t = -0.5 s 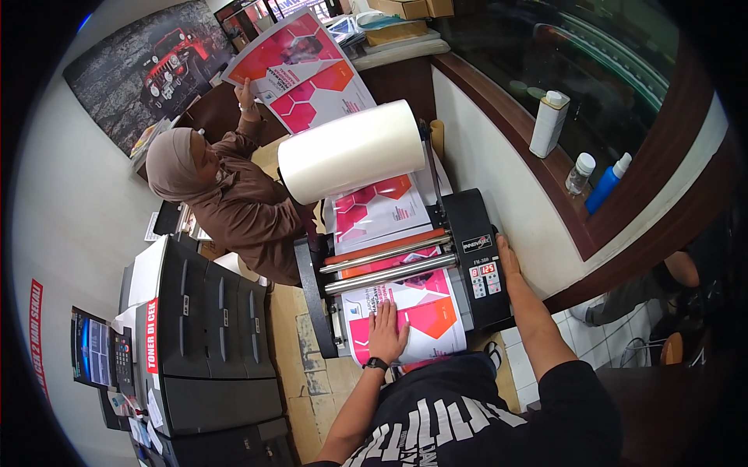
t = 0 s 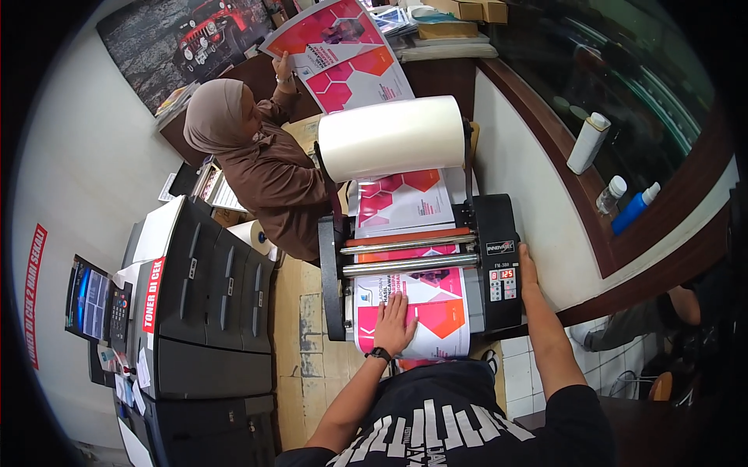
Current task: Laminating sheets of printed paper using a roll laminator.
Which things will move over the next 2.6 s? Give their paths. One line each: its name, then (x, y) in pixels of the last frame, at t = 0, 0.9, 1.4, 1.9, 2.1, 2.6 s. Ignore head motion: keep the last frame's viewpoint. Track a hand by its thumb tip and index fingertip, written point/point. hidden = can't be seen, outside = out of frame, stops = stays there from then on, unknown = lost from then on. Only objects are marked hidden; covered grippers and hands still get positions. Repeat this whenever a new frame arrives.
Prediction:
left hand: (414, 319)/(402, 297) (417, 320)/(404, 297) (416, 317)/(403, 294) (399, 320)/(383, 300) (419, 309)/(405, 288) (415, 315)/(404, 297)
right hand: (519, 242)/(512, 249) (523, 240)/(510, 245) (515, 245)/(514, 232) (494, 235)/(487, 240) (506, 231)/(507, 230) (503, 226)/(504, 220)

